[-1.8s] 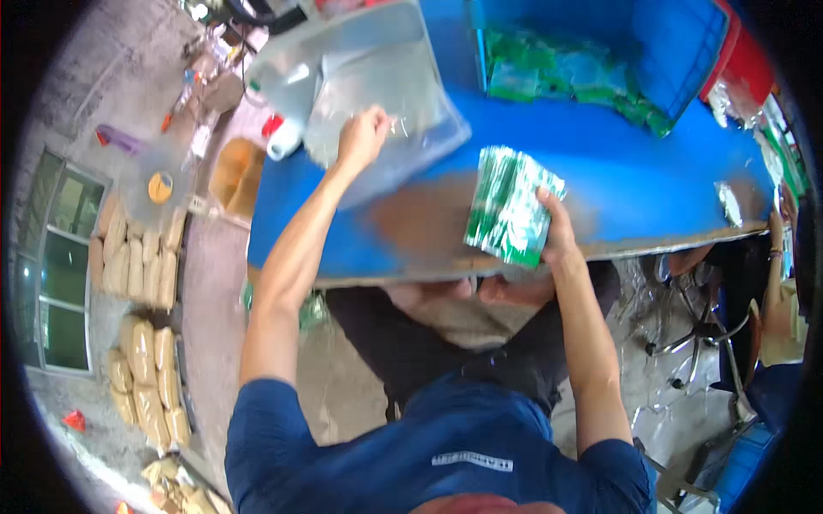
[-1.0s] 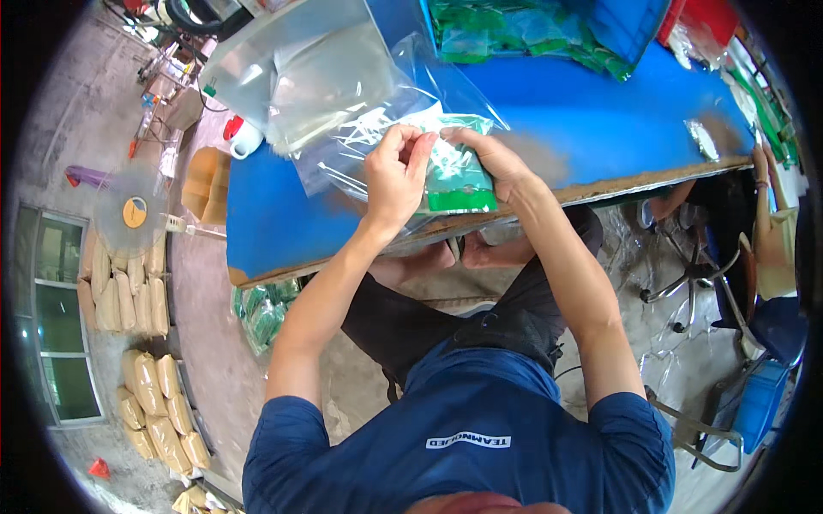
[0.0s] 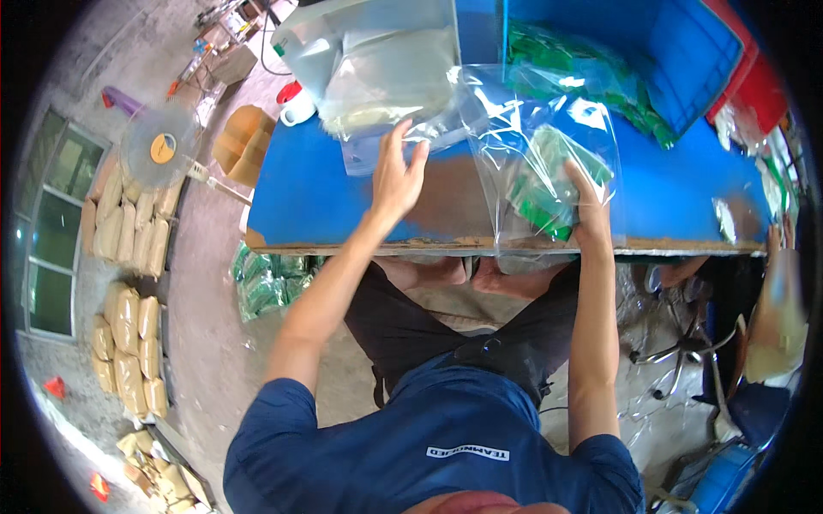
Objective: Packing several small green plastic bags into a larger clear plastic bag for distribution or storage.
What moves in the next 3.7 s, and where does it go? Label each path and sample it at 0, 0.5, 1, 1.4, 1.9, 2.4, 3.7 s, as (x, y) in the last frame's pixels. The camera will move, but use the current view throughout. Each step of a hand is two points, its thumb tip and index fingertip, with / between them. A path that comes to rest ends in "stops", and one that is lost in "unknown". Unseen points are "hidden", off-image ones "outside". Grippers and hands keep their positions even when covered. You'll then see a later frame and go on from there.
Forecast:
stack of small green bags: (556, 182) (559, 199) (553, 201) (518, 238) (540, 279) (538, 259) (513, 223)
large clear plastic bag: (540, 157) (548, 190) (540, 185) (509, 214) (570, 256) (564, 258) (523, 239)
left hand: (434, 145)/(420, 124) (412, 123)/(398, 94) (398, 76)/(382, 55) (586, 200)/(578, 183) (652, 237)/(652, 226) (471, 184)/(415, 144) (473, 212)/(476, 204)
right hand: (566, 163)/(565, 156) (572, 185)/(574, 175) (558, 186)/(565, 173) (519, 261)/(524, 204) (539, 242)/(547, 200) (544, 228)/(541, 219) (600, 220)/(540, 193)

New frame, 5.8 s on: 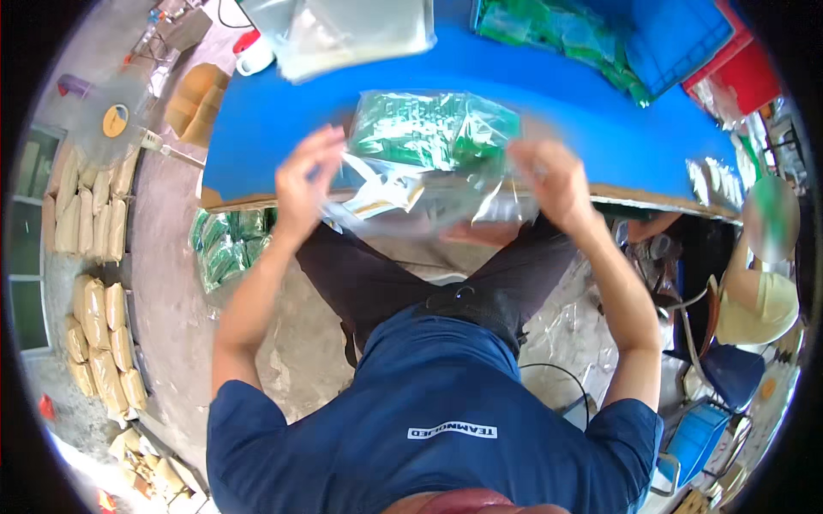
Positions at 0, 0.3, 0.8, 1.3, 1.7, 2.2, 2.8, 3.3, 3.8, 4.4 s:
stack of small green bags: (431, 130) (423, 116) (380, 81) (390, 114) (384, 136) (387, 123) (349, 117) stops
large clear plastic bag: (431, 164) (418, 82) (384, 93) (408, 153) (400, 161) (404, 156) (371, 150) stops
loose pile of small green bags: (559, 36) (559, 36) (559, 36) (559, 36) (539, 13) (557, 17) (553, 22) (572, 47) (565, 69) (559, 53)
left hand: (337, 160)/(343, 145) (293, 48)/(308, 45) (243, 129)/(259, 119) (406, 151)/(416, 114) (390, 182)/(402, 143) (393, 167)/(403, 128) (516, 119)/(509, 45) (525, 158)/(495, 89) (535, 170)/(513, 108) (545, 172)/(519, 102)
right hand: (521, 168)/(512, 152) (525, 41)/(523, 43) (521, 95)/(504, 86) (530, 67)/(540, 43) outside (511, 27)/(543, 14) (548, 10)/(572, 11) (536, 38)/(565, 27) (553, 12)/(571, 9) (532, 11)/(551, 7)

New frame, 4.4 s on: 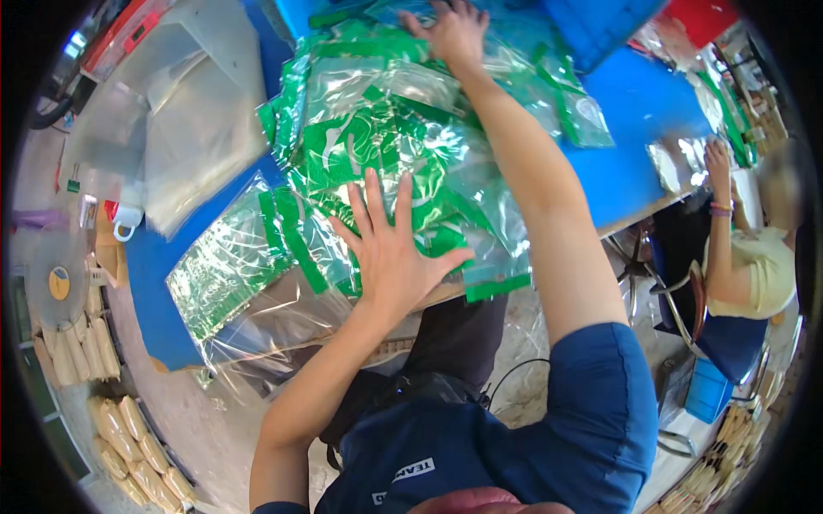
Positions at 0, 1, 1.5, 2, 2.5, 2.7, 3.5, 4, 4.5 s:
stack of small green bags: (229, 261) (229, 261) (238, 258) (220, 244) (206, 233) (193, 264) (193, 257) stops
large clear plastic bag: (257, 302) (257, 302) (267, 293) (246, 283) (228, 274) (214, 301) (213, 295) stops
loose pile of small green bags: (411, 141) (440, 121) (426, 151) (414, 160) (345, 294) stops
fanned bunch of small green bags: hidden hidden hidden hidden (336, 271) (375, 259) (330, 302) (317, 334) (342, 319)
left hand: (461, 250)/(405, 176) (461, 194)/(394, 140) (245, 244)/(205, 228) unknown
right hand: (408, 18)/(434, 2) (554, 119)/(574, 98) (446, 160)/(466, 98) (384, 206)/(369, 151) (351, 316)/(343, 286) (382, 273)/(387, 254) (369, 319)/(361, 295) (397, 304)/(388, 288) (408, 210)/(433, 172)

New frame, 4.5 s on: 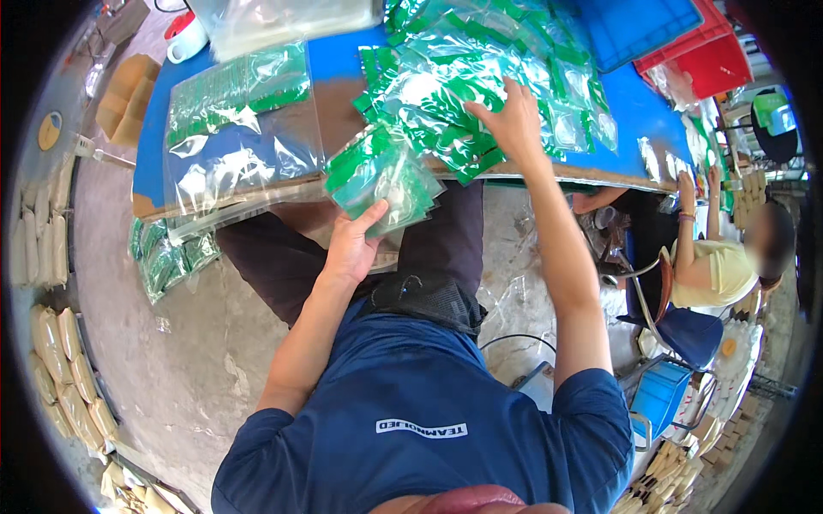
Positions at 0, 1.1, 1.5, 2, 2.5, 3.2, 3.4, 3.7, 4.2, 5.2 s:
fanned bunch of small green bags: (382, 180) (380, 180) (388, 200) (358, 184) (353, 181) (364, 202) (363, 213) (316, 211) (388, 245) (349, 187)
left hand: (382, 205)/(379, 184) (350, 182)/(376, 176) (387, 237)/(388, 206) (369, 206)/(366, 190) (371, 210)/(360, 188) (378, 243)/(370, 201) (373, 260)/(364, 215) (339, 246)/(335, 210) (373, 252)/(373, 231) (362, 216)/(353, 193)
right hand: (470, 103)/(495, 84) (403, 231)/(399, 204) (401, 126)/(417, 87) (439, 84)/(446, 86) (410, 159)/(414, 147) (391, 177)/(398, 166) (391, 154)/(411, 130) (388, 178)/(390, 149) (476, 176)/(458, 144) (403, 168)/(386, 155)

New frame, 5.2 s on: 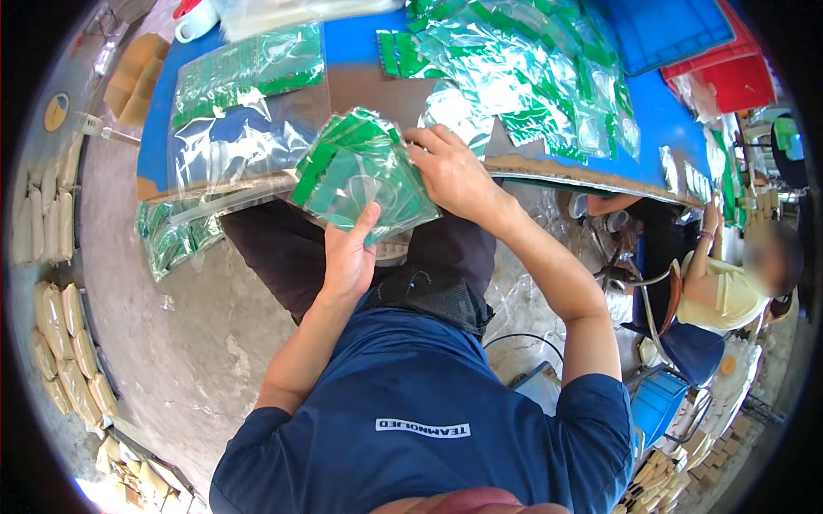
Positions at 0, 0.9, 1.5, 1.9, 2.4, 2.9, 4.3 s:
fanned bunch of small green bags: (363, 176) (354, 181) (381, 173) (377, 163) (430, 217) (364, 152) (423, 148)
left hand: (375, 208)/(366, 182) (357, 215)/(347, 187) (367, 210)/(367, 183) (371, 200)/(372, 176) (390, 238)/(400, 198) (352, 193)/(371, 165) (414, 185)/(409, 134)
right hand: (421, 160)/(404, 145) (396, 125)/(398, 79) (472, 118)/(479, 94) (471, 135)/(486, 107) (457, 174)/(451, 154) (436, 163)/(424, 146) (440, 147)/(449, 126)

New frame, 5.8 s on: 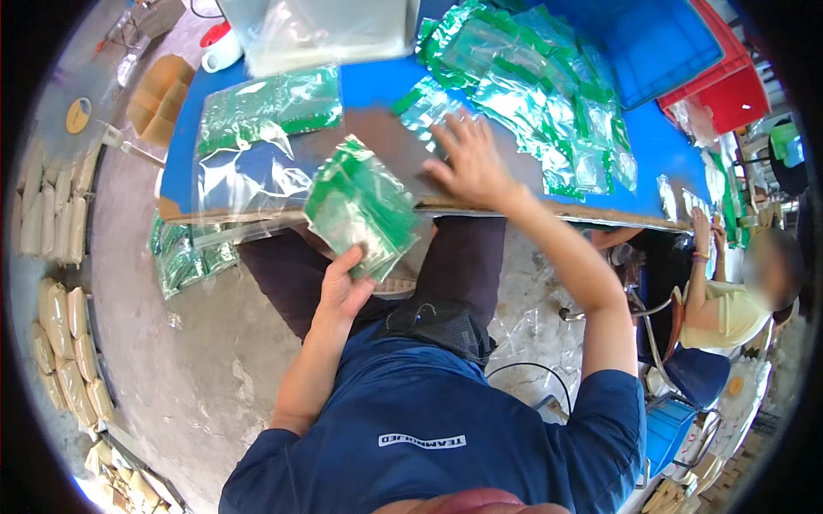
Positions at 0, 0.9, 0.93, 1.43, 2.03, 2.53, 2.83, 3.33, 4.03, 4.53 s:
left hand: (357, 248)/(363, 224) (364, 247)/(369, 223) (362, 250)/(366, 225) (361, 252)/(365, 223) (363, 255)/(369, 226) (350, 254)/(362, 225) (341, 266)/(356, 237) (355, 260)/(363, 231) stops
right hand: (429, 162)/(435, 125) (464, 147)/(474, 120) (464, 150)/(480, 119) (439, 217)/(435, 176) (449, 92)/(470, 68) (537, 128)/(563, 102) (503, 114)/(539, 100) (497, 104)/(509, 88) (421, 260)/(401, 184) (430, 170)/(443, 129)

